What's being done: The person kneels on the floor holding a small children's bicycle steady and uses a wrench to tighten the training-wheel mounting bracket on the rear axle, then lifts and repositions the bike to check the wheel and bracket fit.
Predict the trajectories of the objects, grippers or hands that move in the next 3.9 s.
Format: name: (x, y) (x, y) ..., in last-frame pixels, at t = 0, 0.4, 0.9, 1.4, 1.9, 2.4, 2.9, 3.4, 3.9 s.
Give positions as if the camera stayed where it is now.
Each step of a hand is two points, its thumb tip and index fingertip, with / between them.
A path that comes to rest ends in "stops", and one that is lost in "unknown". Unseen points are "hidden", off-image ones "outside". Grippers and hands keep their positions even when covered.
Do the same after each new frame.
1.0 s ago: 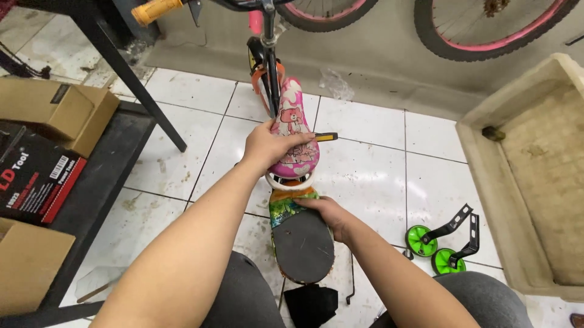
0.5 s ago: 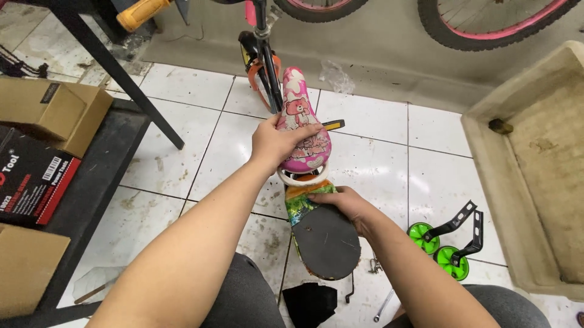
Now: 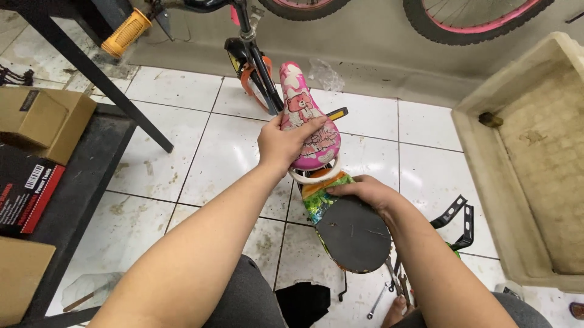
left hand: (327, 124)/(302, 117) (328, 123)/(307, 117) (311, 124)/(286, 130) (324, 144)/(274, 126) (330, 148)/(266, 129) (330, 150)/(265, 134) (332, 148)/(262, 129) (327, 149)/(260, 122) (326, 142)/(257, 125)
right hand: (327, 193)/(337, 191) (334, 192)/(347, 189) (316, 195)/(333, 192) (310, 193)/(325, 193) (312, 165)/(326, 179) (360, 200)/(365, 216) (352, 212)/(335, 227) (352, 217)/(342, 225) (367, 209)/(361, 216)

